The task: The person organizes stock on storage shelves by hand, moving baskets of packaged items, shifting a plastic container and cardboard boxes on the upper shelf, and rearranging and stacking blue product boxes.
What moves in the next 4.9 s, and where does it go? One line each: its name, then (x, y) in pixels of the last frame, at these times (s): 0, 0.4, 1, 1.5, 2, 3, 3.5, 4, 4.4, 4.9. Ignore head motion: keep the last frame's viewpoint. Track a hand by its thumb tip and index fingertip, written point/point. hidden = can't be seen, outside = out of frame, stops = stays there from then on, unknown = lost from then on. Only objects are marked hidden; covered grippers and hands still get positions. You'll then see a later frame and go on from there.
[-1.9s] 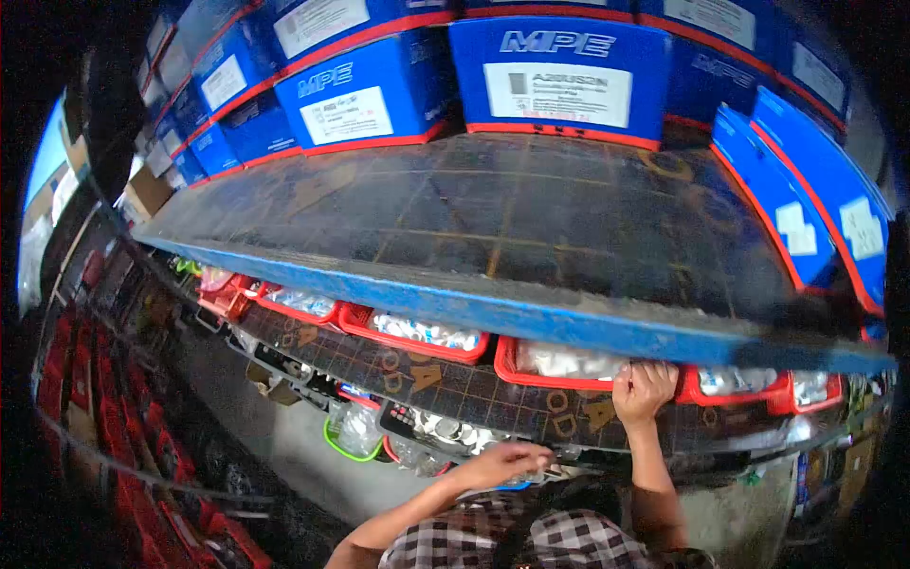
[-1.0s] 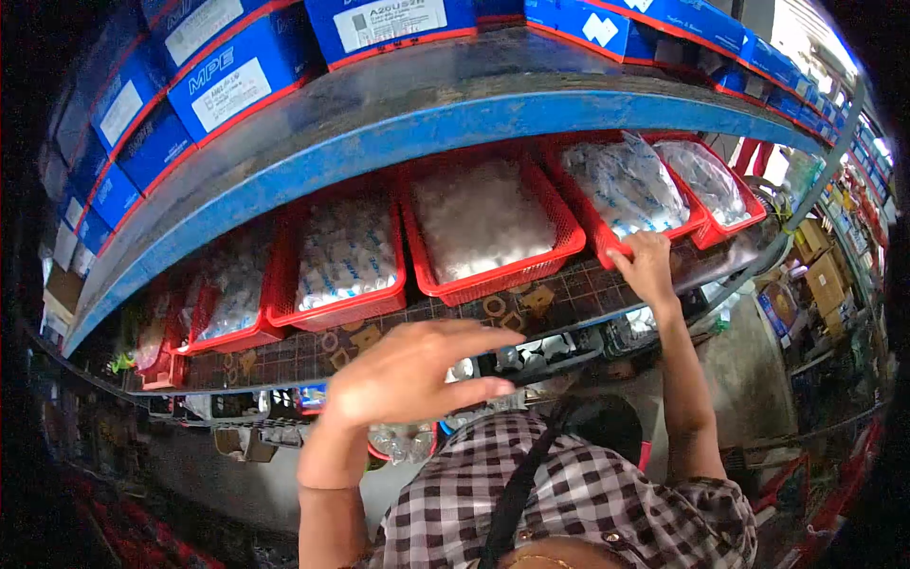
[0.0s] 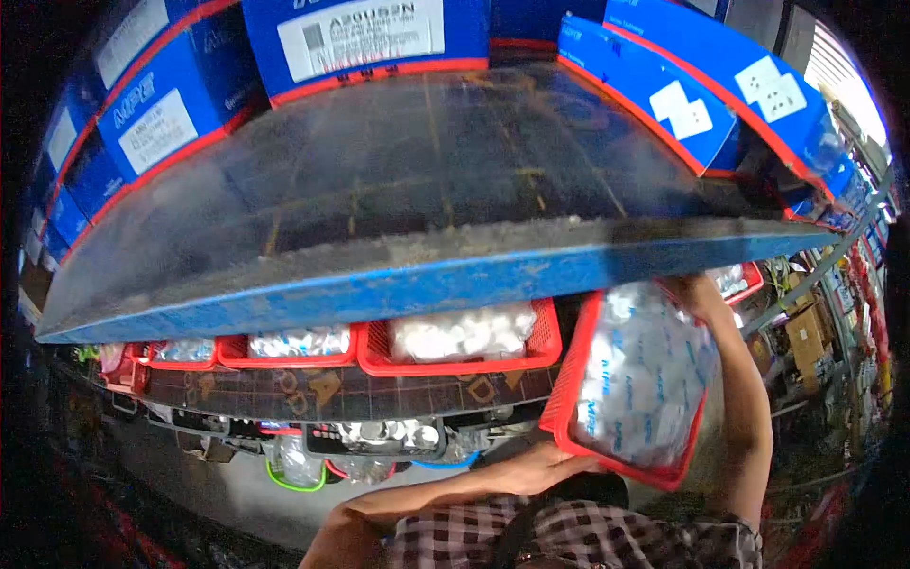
red basket of bagged white parts: (637, 377) (679, 355) (641, 331) (610, 270) stops
blue MPE box with loose bottom flap: (732, 78) (732, 78) (732, 78) (732, 78) (732, 78) (238, 153) (247, 174) stops
blue MPE box: (847, 187) (847, 187) (847, 187) (847, 187) (847, 187) (847, 187) (776, 102) (784, 119) hidden (347, 354)
left hand: (594, 461)/(604, 461) (629, 276)/(617, 300) (506, 373)/(501, 348) (513, 341)/(500, 327) (495, 358)/(487, 339) (92, 290)/(109, 263) (100, 283)/(115, 262) (106, 280)/(120, 257) stops
right hand: (668, 285)/(671, 268) (752, 367)/(751, 378) (660, 344)/(653, 350) (629, 316)/(624, 324) unknown

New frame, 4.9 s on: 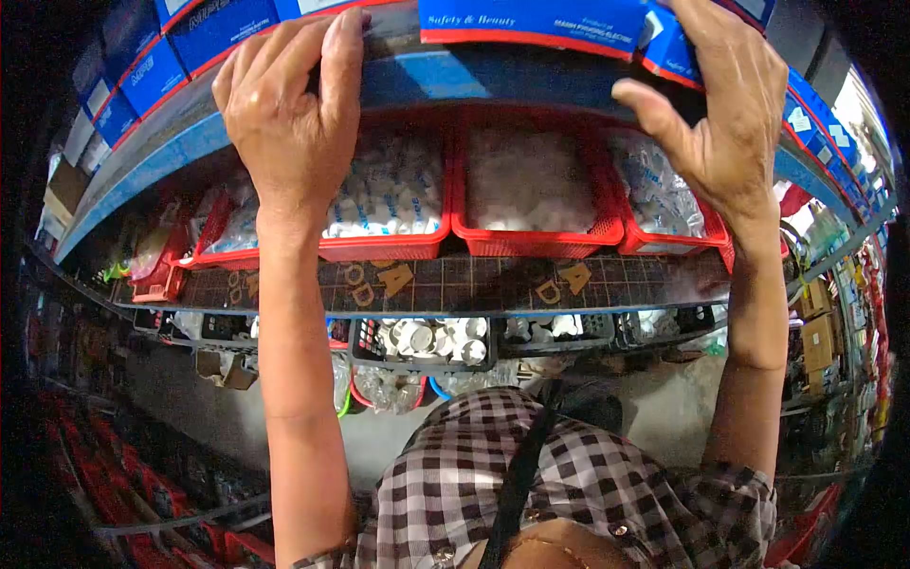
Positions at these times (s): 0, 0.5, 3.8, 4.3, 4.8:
left hand: (350, 22)/(346, 17) (401, 395)/(394, 376) unknown
right hand: (582, 93)/outside (663, 39)/(688, 2) unknown

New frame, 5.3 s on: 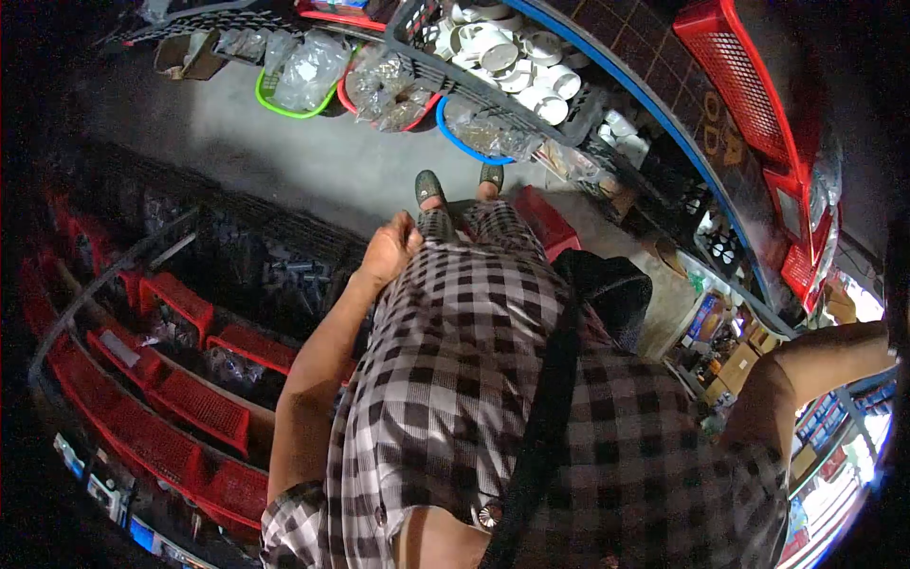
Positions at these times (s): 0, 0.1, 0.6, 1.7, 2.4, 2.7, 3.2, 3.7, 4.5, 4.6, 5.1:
left hand: (413, 232)/(404, 229) (418, 231)/(410, 231) (410, 156)/(399, 141) unknown

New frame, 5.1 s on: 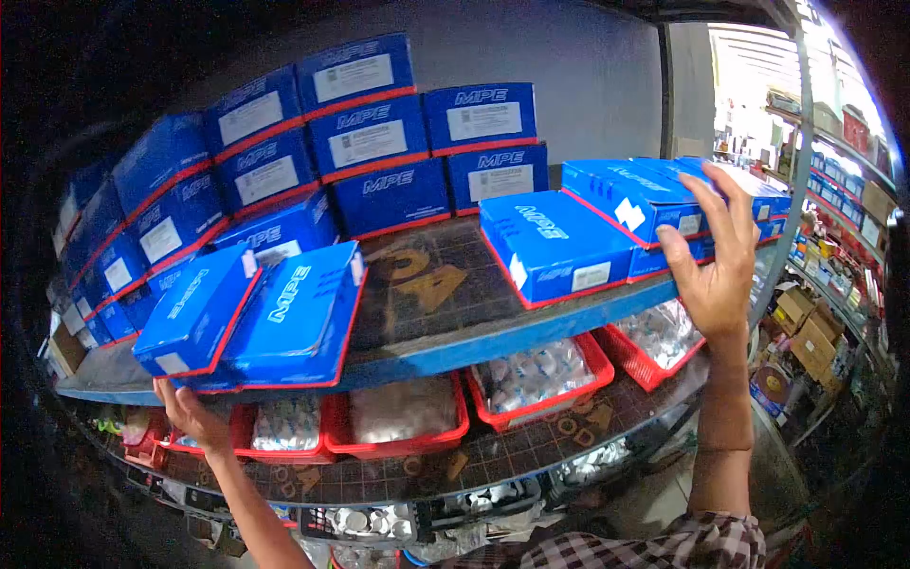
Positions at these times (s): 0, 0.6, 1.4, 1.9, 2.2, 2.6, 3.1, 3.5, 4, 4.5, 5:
blue MPE box with white label: (555, 246) (555, 246) (555, 246) (528, 260) (509, 270) (469, 291) (551, 278) (560, 262) (568, 275) stops
blue MPE box with white label: (633, 196) (618, 198) (537, 209) (522, 214) (513, 217) (496, 223) (532, 215) (552, 204) stops
blue MPE box: (657, 259) (657, 259) hidden hidden hidden hidden (630, 232) (637, 228) (637, 224) (643, 257) (643, 257)
blue MPE box with white label: hidden hidden (676, 211) (676, 211) (676, 211) (676, 211) (676, 211) (676, 211) (676, 211) (693, 197) (697, 194)
right hand: (664, 232)/(685, 183) (634, 225)/(654, 198) (529, 274)/(535, 212) unknown

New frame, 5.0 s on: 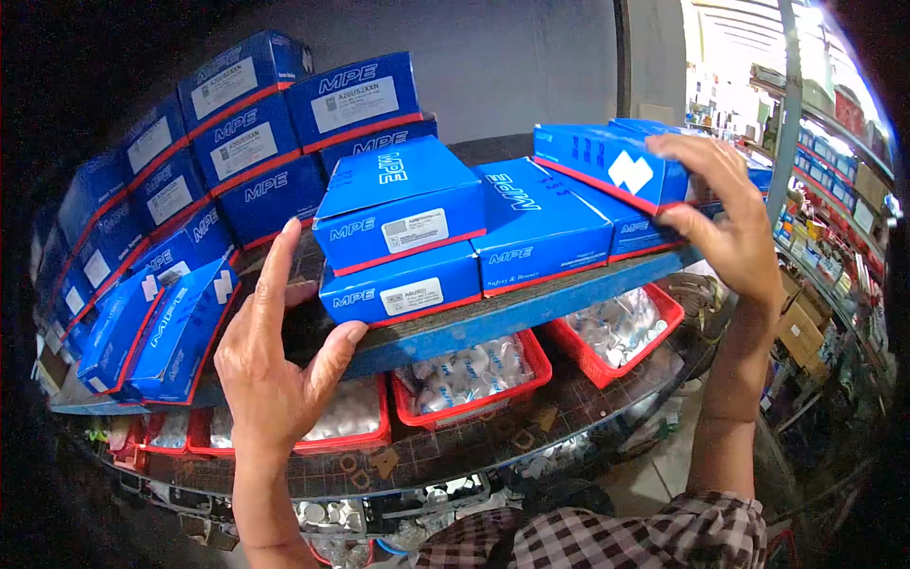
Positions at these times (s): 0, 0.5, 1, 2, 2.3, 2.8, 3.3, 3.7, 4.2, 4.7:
blue MPE box with loose bottom flap: (123, 395) (123, 395) (123, 395) (123, 395) (123, 395) (123, 395) (123, 395) (140, 346) (118, 282) (521, 129)
blue MPE box with grey label: (117, 330) (117, 330) (117, 330) (117, 330) (122, 323) (258, 263) (252, 255) (265, 264) stops
blue MPE box with white label: (614, 164) (505, 184) (489, 178) (521, 174) stops
left hand: (368, 327)/(288, 222) (364, 322)/(282, 227) (189, 409)/(139, 346) (203, 335)/(153, 282) (119, 352)/(91, 332) (267, 322)/(218, 256) (262, 303)/(223, 232) (139, 379)/(115, 357) unknown
right hand: (664, 216)/(665, 150) (509, 252)/(505, 166) (506, 208)/(501, 159) (539, 197)/(525, 151) (543, 197)/(527, 148) (535, 202)/(522, 154) (526, 207)/(519, 153) (533, 203)/(519, 156) (520, 207)/(510, 159) (613, 209)/(630, 65)

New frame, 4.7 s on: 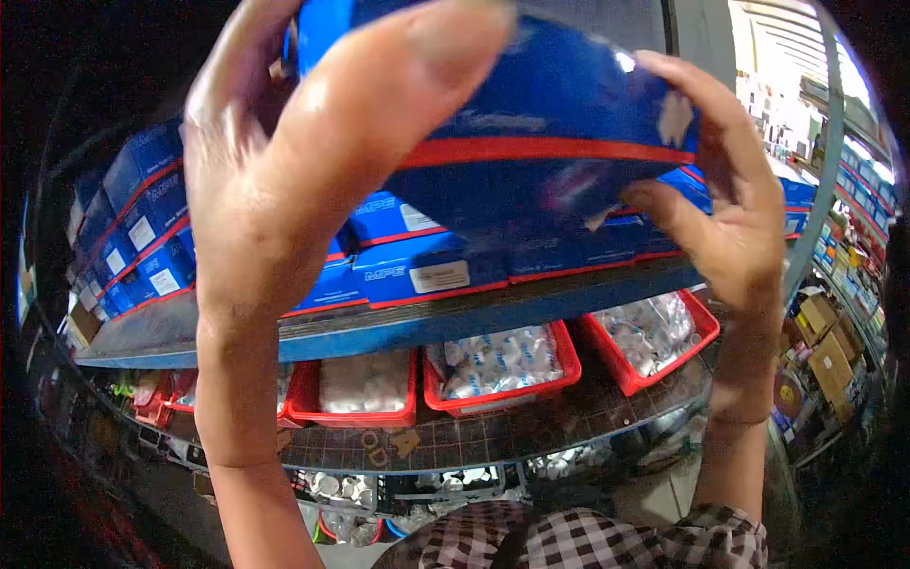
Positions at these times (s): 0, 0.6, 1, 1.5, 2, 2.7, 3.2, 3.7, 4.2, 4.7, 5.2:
blue MPE box with loose bottom flap: (526, 121) (410, 76) (320, 106) (317, 108) (339, 117) (558, 60) (715, 169) (700, 197) (689, 192) stops
left hand: (377, 21)/outside (397, 257)/(265, 17) (205, 91)/(231, 77) (196, 82)/(259, 78) (184, 67)/(258, 63) (594, 13)/outside (676, 174)/(638, 81) (595, 187)/(549, 139) (606, 192)/(561, 144) (582, 202)/(544, 147) (514, 468)/(515, 451)
right hand: (632, 205)/(655, 62) (544, 54)/outside (377, 23)/outside outside outside (670, 40)/outside (763, 204)/(745, 139) (720, 237)/(701, 172) (714, 190)/(712, 133) (742, 164)/(741, 152) (784, 184)/(770, 152)

